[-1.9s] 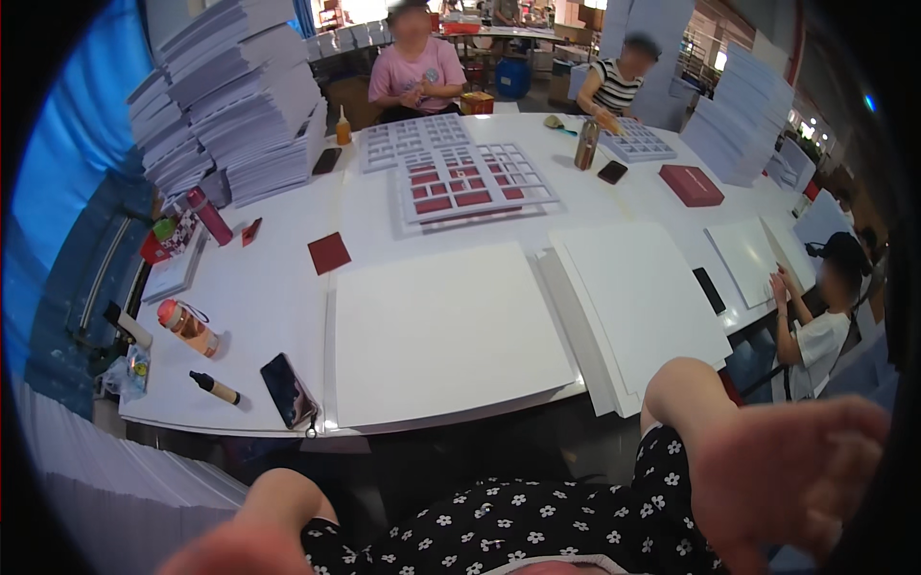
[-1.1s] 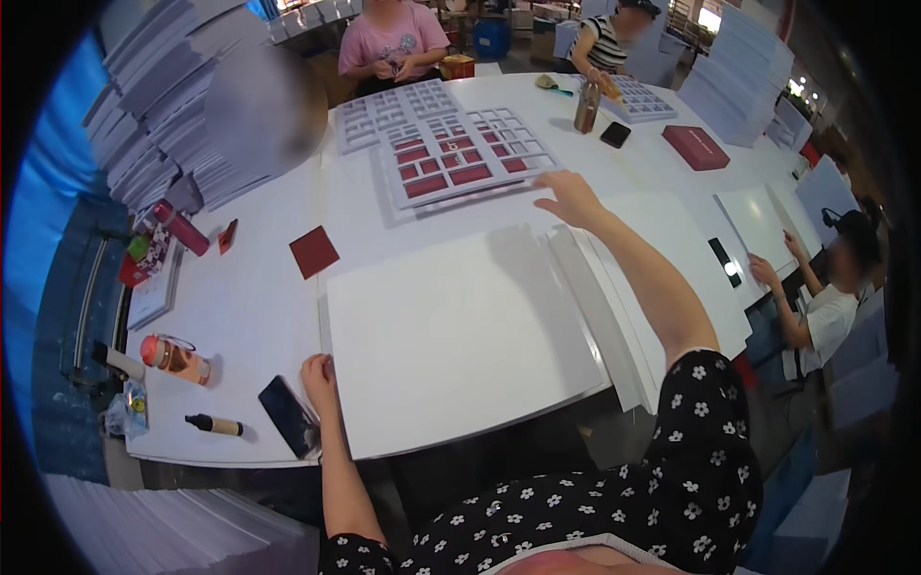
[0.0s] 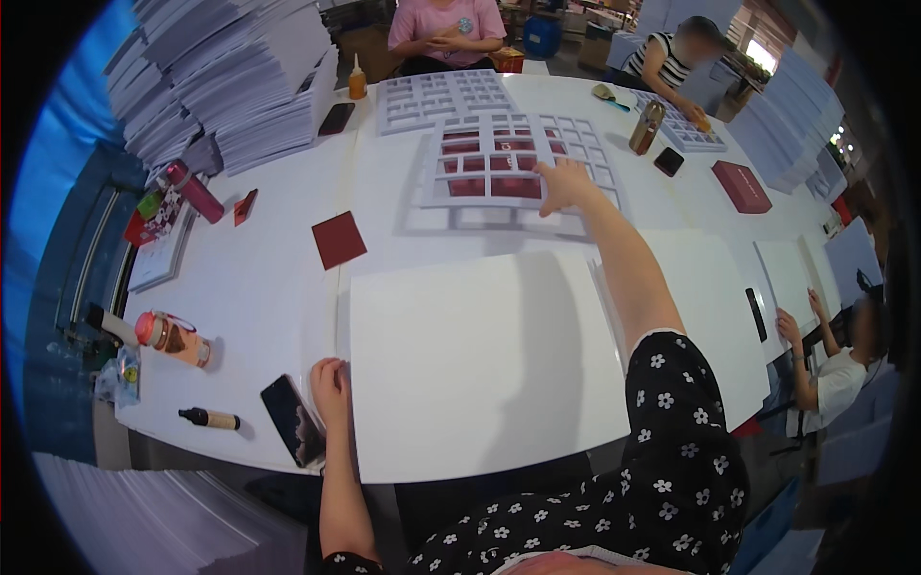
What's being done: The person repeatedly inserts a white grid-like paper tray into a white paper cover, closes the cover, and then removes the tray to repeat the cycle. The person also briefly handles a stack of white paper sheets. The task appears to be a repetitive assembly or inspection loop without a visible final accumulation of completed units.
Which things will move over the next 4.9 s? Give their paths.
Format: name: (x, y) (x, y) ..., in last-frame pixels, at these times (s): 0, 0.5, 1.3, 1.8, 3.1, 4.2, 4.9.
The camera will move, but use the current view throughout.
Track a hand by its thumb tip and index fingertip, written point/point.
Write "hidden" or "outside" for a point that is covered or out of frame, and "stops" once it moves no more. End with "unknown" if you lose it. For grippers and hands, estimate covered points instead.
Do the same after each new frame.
white grid tray: (518, 160) (513, 289) (497, 378) (491, 361) (491, 353) stops
left hand: (342, 370)/(340, 365) (345, 360)/(345, 356) (354, 444)/(335, 421) (369, 464)/(343, 440) (333, 470)/(315, 450) (377, 490)/(359, 465) (371, 494)/(360, 473)
right hand: (548, 217)/(537, 170) (587, 386)/(575, 319) (537, 448)/(539, 395) (604, 435)/(624, 401) (655, 391)/(689, 371) (638, 402)/(672, 370) (640, 405)/(675, 373)

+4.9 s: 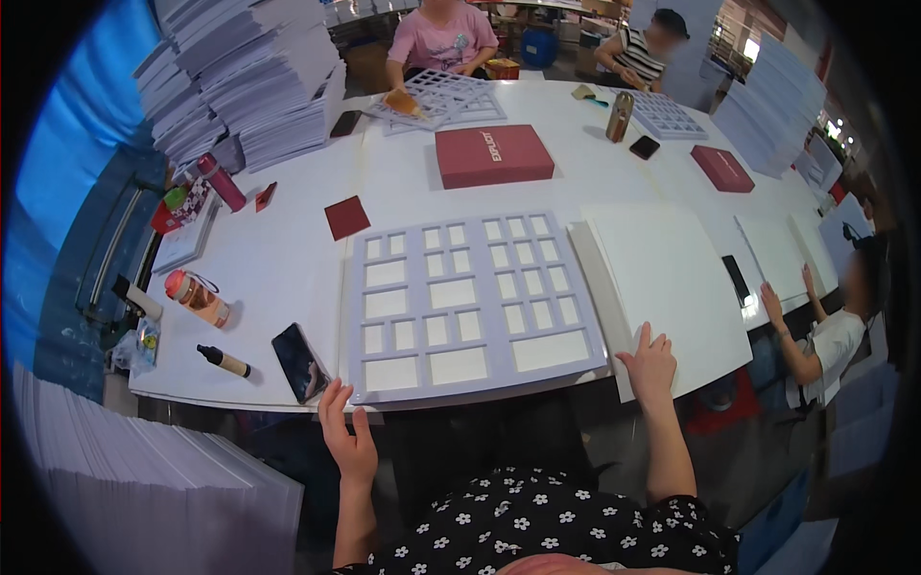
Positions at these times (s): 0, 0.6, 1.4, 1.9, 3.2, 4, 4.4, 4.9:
white paper sheet: (671, 287) (671, 287) (671, 287) (671, 287) (672, 291) (681, 288) (675, 290) (605, 206)
left hand: (357, 406)/(350, 388) (364, 403)/(357, 385) (368, 400)/(363, 384) (369, 399)/(364, 383) (356, 396)/(354, 381) (360, 390)/(361, 373) (371, 387)/(374, 367) (342, 366)/(364, 349)
right hand: (620, 358)/(650, 325) (619, 356)/(651, 326) (619, 354)/(650, 333) (620, 355)/(648, 337) (648, 342)/(649, 342) (684, 382)/(690, 376) (717, 391)/(712, 397) (686, 310)/(682, 310)

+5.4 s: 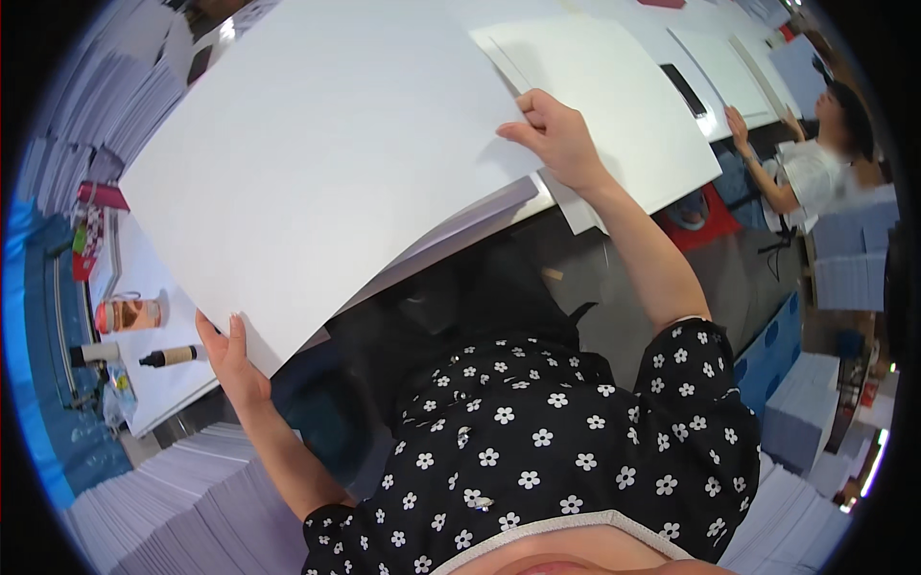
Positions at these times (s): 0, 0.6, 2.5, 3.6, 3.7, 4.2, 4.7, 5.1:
white paper sheet: (324, 158) (357, 166) (344, 180) (329, 186) (329, 185) (330, 191) (328, 185) (333, 182)
left hand: (228, 316)/(209, 293) (236, 283)/(218, 261) (248, 272)/(227, 251) (259, 271)/(239, 248) (259, 270)/(240, 248) (263, 272)/(244, 248) (264, 268)/(250, 245) (268, 268)/(253, 246)
right hand: (502, 127)/(513, 124) (516, 174)/(509, 145) (482, 265)/(453, 221) (424, 299)/(383, 255) stops

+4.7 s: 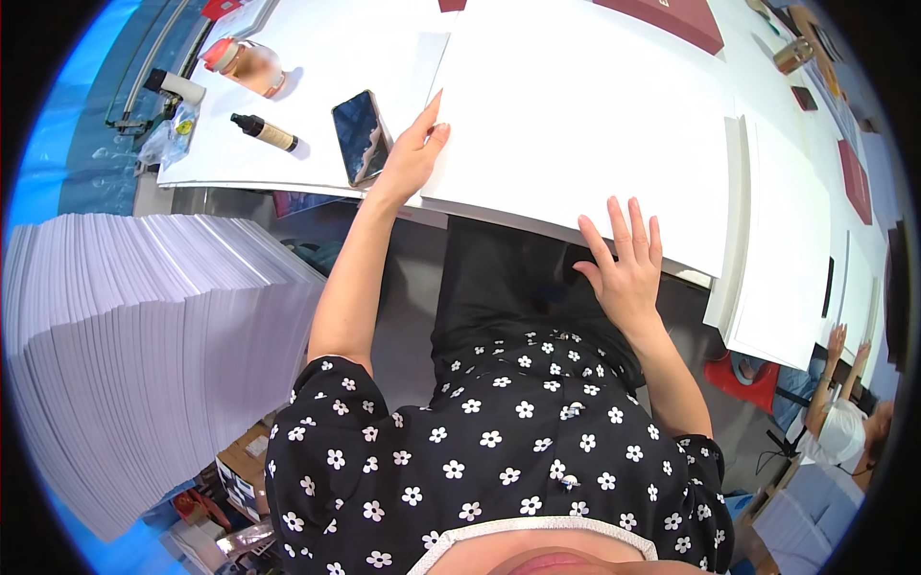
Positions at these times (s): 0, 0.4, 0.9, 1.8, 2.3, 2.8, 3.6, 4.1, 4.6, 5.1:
white paper sheet: (583, 115) (593, 119) (618, 146) (596, 128) stops
left hand: (450, 125)/(446, 94) (448, 127)/(446, 96) (430, 125)/(431, 95) (414, 126)/(410, 96) (430, 131)/(423, 99) (440, 132)/(438, 96) (455, 141)/(448, 103) (457, 140)/(450, 102) (447, 171)/(438, 143) (432, 170)/(426, 144)

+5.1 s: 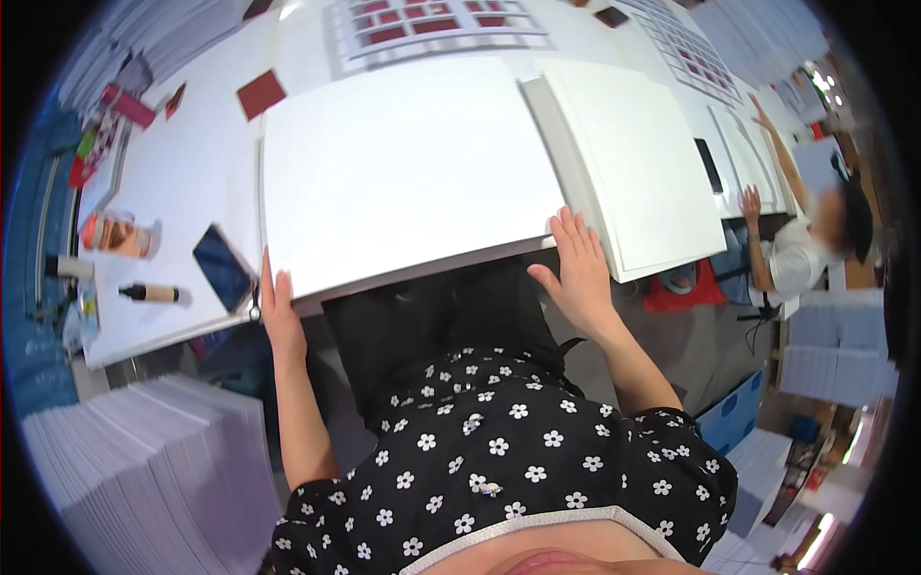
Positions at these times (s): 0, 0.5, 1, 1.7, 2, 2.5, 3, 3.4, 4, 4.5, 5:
white grid tray: (432, 20) (432, 20) (431, 10) (395, 94) (392, 162) (405, 157) stops
white paper sheet: (640, 161) (640, 161) (640, 161) (640, 161) (640, 161) (640, 161) (640, 161) (640, 161) (640, 161) (626, 176) (633, 166)
left hand: (281, 272)/(271, 251) (259, 281)/(272, 253) (252, 309)/(280, 273) (288, 282)/(280, 256) (261, 289)/(276, 256) (288, 296)/(261, 272) (277, 294)/(254, 272) (275, 293)/(256, 276) (250, 307)/(213, 280) (246, 292)/(244, 274) (294, 272)/(302, 284)
right hand: (530, 270)/(557, 219) (493, 70)/(501, 35) (478, 50)/(451, 13) (484, 176)/(448, 108) (442, 265)/(421, 199) (500, 234)/(541, 172) (539, 235)/(550, 216) (536, 234)/(546, 227) (588, 231)/(627, 216) (620, 277)/(627, 263) (650, 275)/(642, 272)

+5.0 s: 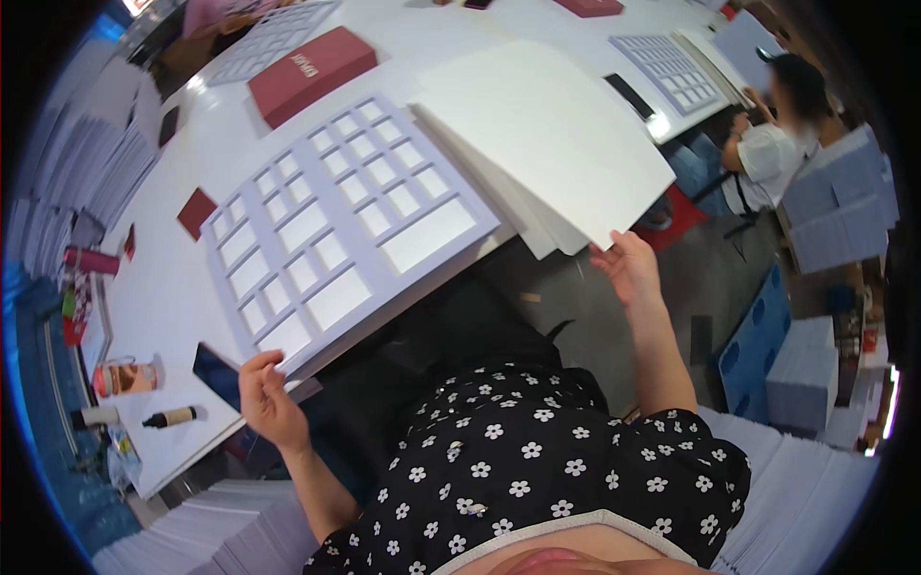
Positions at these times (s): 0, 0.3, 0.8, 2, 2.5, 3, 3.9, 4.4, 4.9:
white paper sheet: (554, 129) (505, 100) (295, 221) (327, 221) (322, 218) (318, 229) (325, 234) (328, 230) (342, 232)
left hand: (269, 365)/(280, 373) (244, 351)/(255, 326) (231, 379)/(206, 354) (230, 340)/(217, 318) (232, 341)/(215, 319) (239, 339)/(222, 319) (246, 334)/(231, 313) (249, 335)/(233, 315) (246, 344)/(230, 322)
right hand: (616, 229)/(607, 230) (580, 194)/(571, 195) (478, 172)/(480, 174) (480, 213)/(469, 187) (480, 212)/(474, 178) (473, 272)/(445, 237) (482, 255)/(452, 232) (481, 256)/(453, 231) (460, 283)/(449, 236)

